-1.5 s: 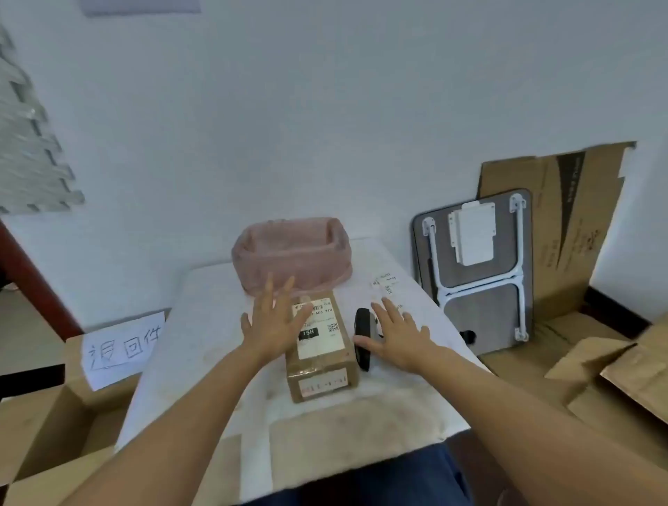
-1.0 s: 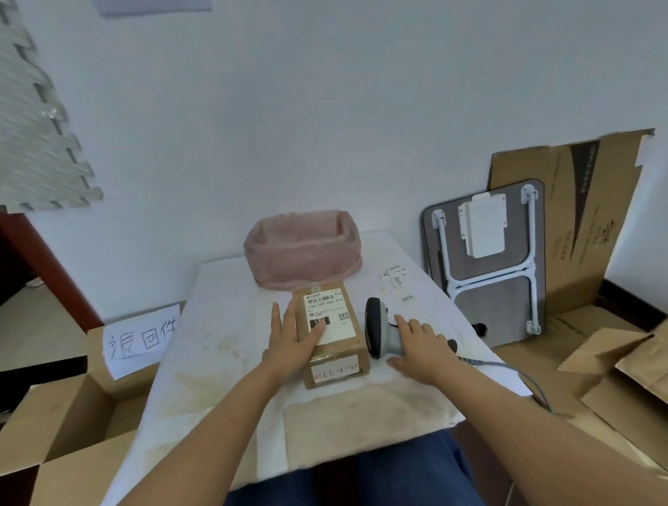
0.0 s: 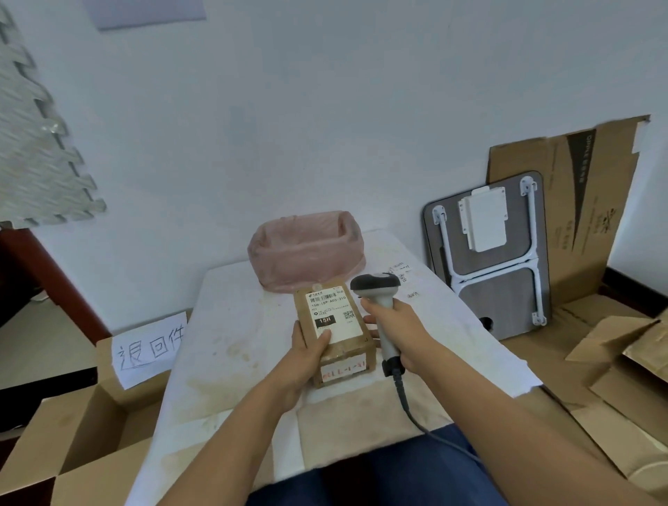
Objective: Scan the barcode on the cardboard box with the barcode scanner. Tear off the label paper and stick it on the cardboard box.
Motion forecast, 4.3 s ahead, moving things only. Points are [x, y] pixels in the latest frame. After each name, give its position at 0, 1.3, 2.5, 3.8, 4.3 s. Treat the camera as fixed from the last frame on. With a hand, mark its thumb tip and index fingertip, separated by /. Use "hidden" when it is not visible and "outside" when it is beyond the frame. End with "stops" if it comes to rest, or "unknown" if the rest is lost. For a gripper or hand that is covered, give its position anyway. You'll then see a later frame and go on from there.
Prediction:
small cardboard parcel: [334, 331] [326, 294] [327, 292] [333, 292] [333, 292]
handheld barcode scanner: [382, 311] [365, 318] [368, 315] [403, 326] [401, 321]
left hand: [331, 330]/[316, 320] [337, 323]/[300, 283] stops
right hand: [360, 297]/[363, 304] [345, 322]/[353, 332] [348, 320]/[357, 326] [407, 338]/[408, 325] [378, 340]/[407, 305]

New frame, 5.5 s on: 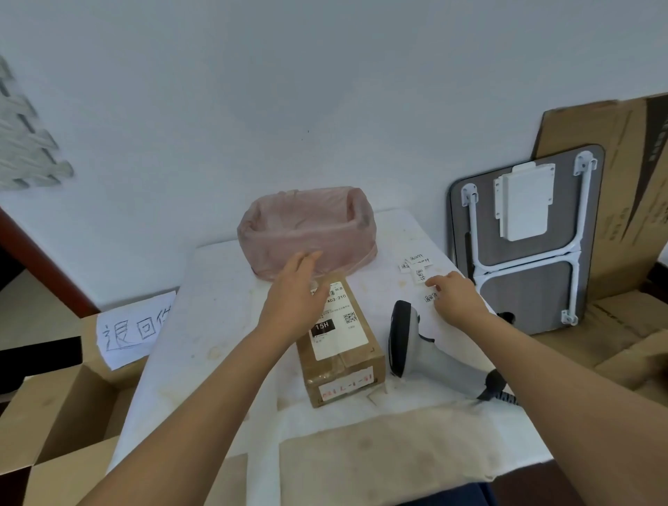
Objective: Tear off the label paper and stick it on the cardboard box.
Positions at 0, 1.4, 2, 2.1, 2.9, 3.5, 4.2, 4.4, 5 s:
small white handwritten label sticker: [431, 297] [306, 299] [313, 289] [316, 289] [326, 297] [318, 301] [317, 297] [316, 298] [312, 300]
left hand: [327, 279]/[319, 247] [292, 303]/[297, 279] [316, 305]/[319, 300] [316, 306]/[320, 297] [319, 305]/[323, 298] [315, 311]/[322, 306] [320, 311]/[325, 307] [319, 310]/[329, 310] [315, 311]/[322, 309]
right hand: [443, 297]/[428, 284] [311, 299]/[312, 298] [321, 301]/[313, 298] [323, 306]/[313, 297] [330, 305]/[327, 305] [335, 303]/[321, 305] [327, 309]/[329, 308] [327, 307]/[329, 307] [328, 307]/[320, 306]

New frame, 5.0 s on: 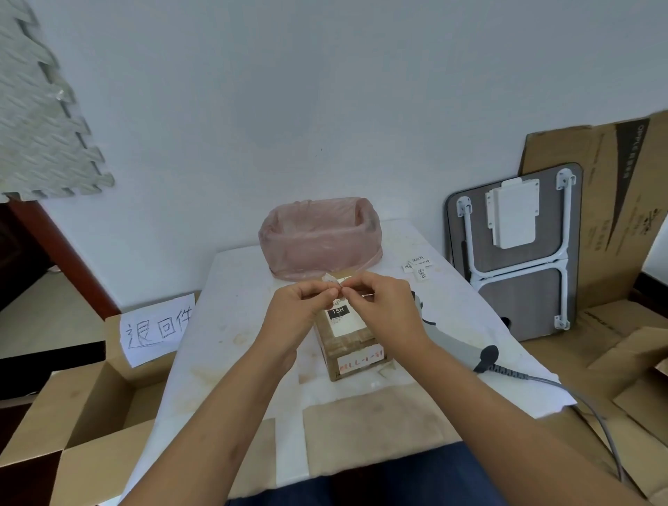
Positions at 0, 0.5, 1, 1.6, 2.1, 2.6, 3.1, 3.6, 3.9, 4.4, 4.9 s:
small white handwritten label sticker: [333, 282] [332, 284] [335, 290] [337, 289] [344, 294] [341, 296] [335, 292] [332, 291] [330, 288] [331, 290] [337, 299]
left hand: [336, 290]/[342, 289] [340, 294]/[346, 292] [341, 296]/[349, 301] [345, 299]/[354, 307] [345, 300]/[352, 308] [342, 300]/[351, 307] [335, 296]/[342, 304] [333, 294]/[339, 303] [332, 290]/[338, 299] [331, 289]/[338, 299] [328, 286]/[332, 283]
right hand: [347, 286]/[340, 286] [346, 291]/[342, 290] [348, 297]/[346, 299] [352, 299]/[351, 303] [350, 301]/[351, 302] [348, 302]/[348, 305] [339, 305]/[343, 306] [342, 301]/[342, 303] [342, 294]/[339, 296] [337, 298]/[339, 298] [350, 299]/[348, 300]

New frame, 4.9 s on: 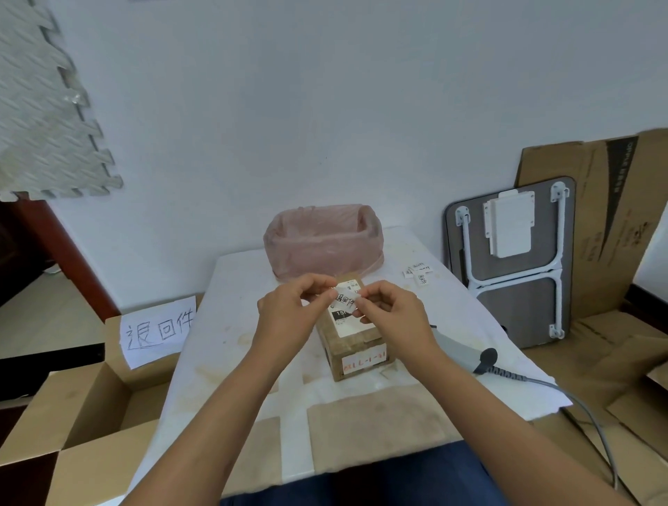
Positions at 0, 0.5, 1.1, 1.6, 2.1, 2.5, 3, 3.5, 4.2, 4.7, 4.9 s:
small white handwritten label sticker: [344, 299] [337, 297] [348, 308] [349, 304] [349, 303] [352, 304] [355, 306] [359, 303] [305, 278] [276, 238] [276, 234]
sticker backing paper: hidden hidden hidden hidden hidden hidden hidden hidden [367, 294] [331, 216] [332, 219]
left hand: [337, 286]/[340, 283] [322, 289]/[328, 284] [352, 302]/[358, 298] [345, 305]/[350, 298] [351, 297]/[358, 295] [349, 300]/[358, 295] [353, 299]/[361, 296] [357, 300]/[361, 298] [299, 278]/[305, 280] [270, 239]/[271, 243] [271, 233]/[271, 236]
right hand: [357, 300]/[355, 300] [348, 305]/[343, 308] [355, 301]/[350, 307] [353, 309]/[347, 307] [356, 302]/[347, 307] [359, 303]/[349, 307] [360, 303]/[353, 306] [361, 304]/[357, 308] [370, 286]/[366, 288] [339, 221]/[339, 228] [339, 220]/[340, 231]

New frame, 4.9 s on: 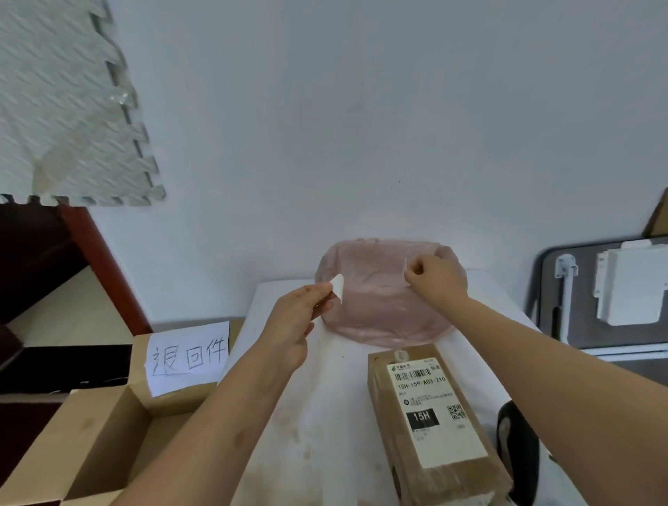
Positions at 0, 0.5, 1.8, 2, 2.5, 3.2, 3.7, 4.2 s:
small white handwritten label sticker: [337, 287] [350, 284] [459, 384] [463, 409] [448, 406] [433, 394] stops
sticker backing paper: [406, 266] [401, 281] hidden hidden hidden hidden hidden hidden
left hand: [331, 285]/[331, 291] [344, 285]/[347, 288] [468, 396]/[462, 397] [465, 401]/[465, 392] [440, 397]/[438, 399] [412, 373]/[413, 382] stops
right hand: [415, 268]/[417, 285] [412, 274]/[407, 278] [465, 377]/[465, 367] [477, 395]/[477, 385] [459, 398]/[457, 379] [445, 390]/[433, 360] [440, 393]/[433, 361] [452, 381]/[448, 358]

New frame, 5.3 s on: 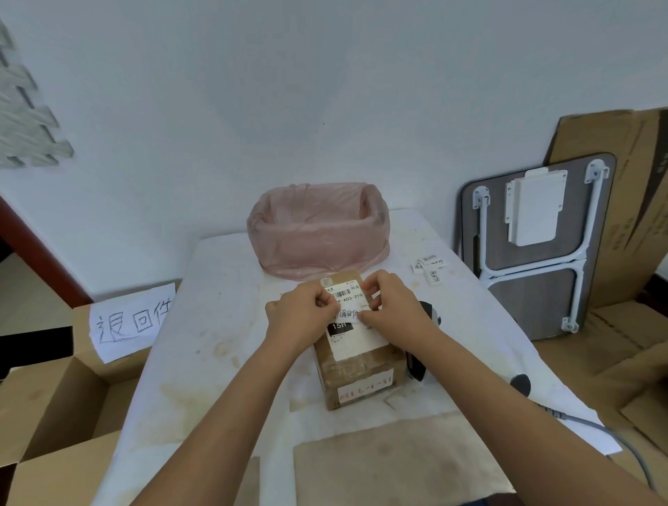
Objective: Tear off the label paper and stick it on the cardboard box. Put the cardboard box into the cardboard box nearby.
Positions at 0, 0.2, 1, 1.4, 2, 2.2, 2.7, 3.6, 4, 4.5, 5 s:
left hand: [333, 296]/[331, 303] [334, 296]/[332, 303] [332, 302]/[335, 300] [326, 309]/[330, 300] [322, 307]/[325, 296] [322, 309]/[326, 297] stops
right hand: [358, 311]/[361, 287] [361, 313]/[356, 301] [360, 308]/[349, 301] [360, 310]/[336, 299] [365, 321]/[332, 307] [367, 327]/[332, 308] [377, 320]/[354, 308] [377, 326]/[352, 311] [376, 317]/[342, 296] [377, 314]/[362, 305] [386, 322]/[366, 315]

